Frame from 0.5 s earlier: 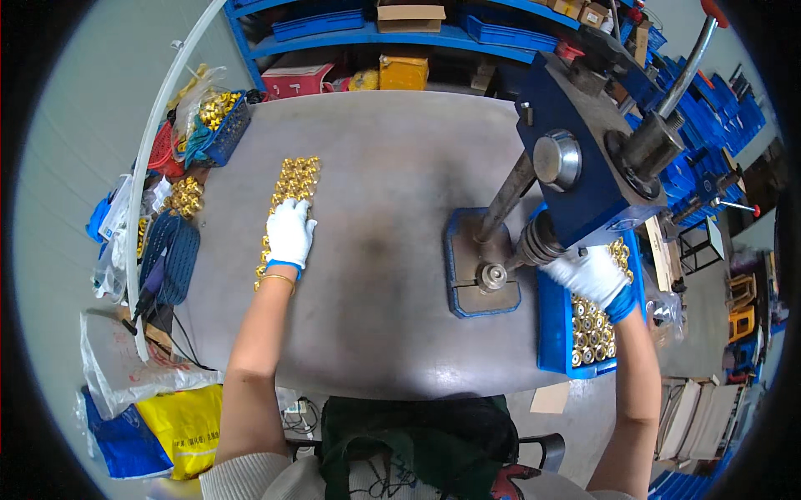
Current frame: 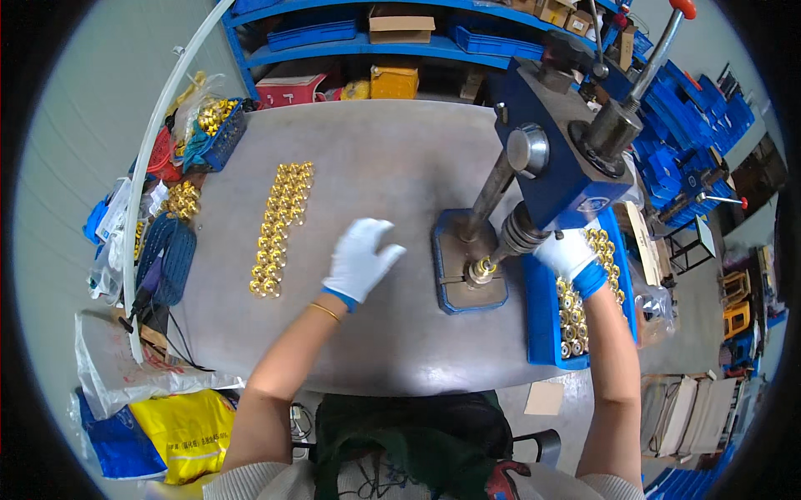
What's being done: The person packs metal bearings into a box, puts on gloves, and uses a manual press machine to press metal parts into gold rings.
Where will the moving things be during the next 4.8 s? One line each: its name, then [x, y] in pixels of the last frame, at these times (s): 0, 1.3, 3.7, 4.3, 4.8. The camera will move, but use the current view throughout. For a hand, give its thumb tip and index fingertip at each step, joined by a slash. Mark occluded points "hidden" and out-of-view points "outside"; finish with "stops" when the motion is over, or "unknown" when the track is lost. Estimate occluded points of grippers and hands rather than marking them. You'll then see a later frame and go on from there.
gold ring with metal insert: [482, 269] [470, 255] [294, 233] hidden hidden
left hand: [398, 250]/[387, 226] [472, 269]/[460, 246] [473, 271]/[462, 249] [299, 258]/[292, 241] [291, 254]/[290, 239]
right hand: [538, 219]/[535, 210] [571, 161]/[570, 143] [582, 168]/[579, 164] [548, 220]/[551, 214] [488, 275]/[486, 258]

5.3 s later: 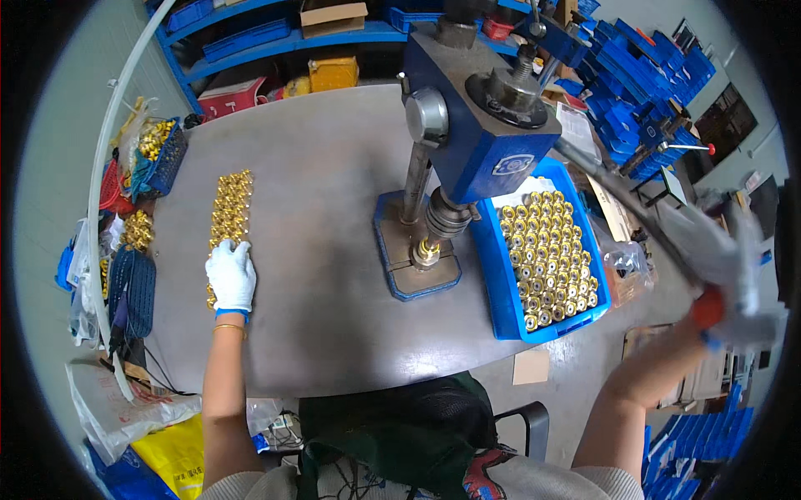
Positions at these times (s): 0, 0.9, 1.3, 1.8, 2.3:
metal press lever with red knob: [635, 210] [555, 12] [555, 12] [555, 12] [625, 119]
gold ring with metal insert: [427, 250] [430, 247] [275, 267] [253, 272] [233, 276]
left hand: [245, 258]/[244, 247] [434, 257]/[420, 234] [290, 274]/[274, 252] [251, 277]/[240, 262] [426, 261]/[412, 236]
right hand: [722, 228]/[681, 172] [512, 157]/[525, 151] [514, 188]/[519, 184] [430, 260]/[437, 247] [663, 138]/[677, 124]

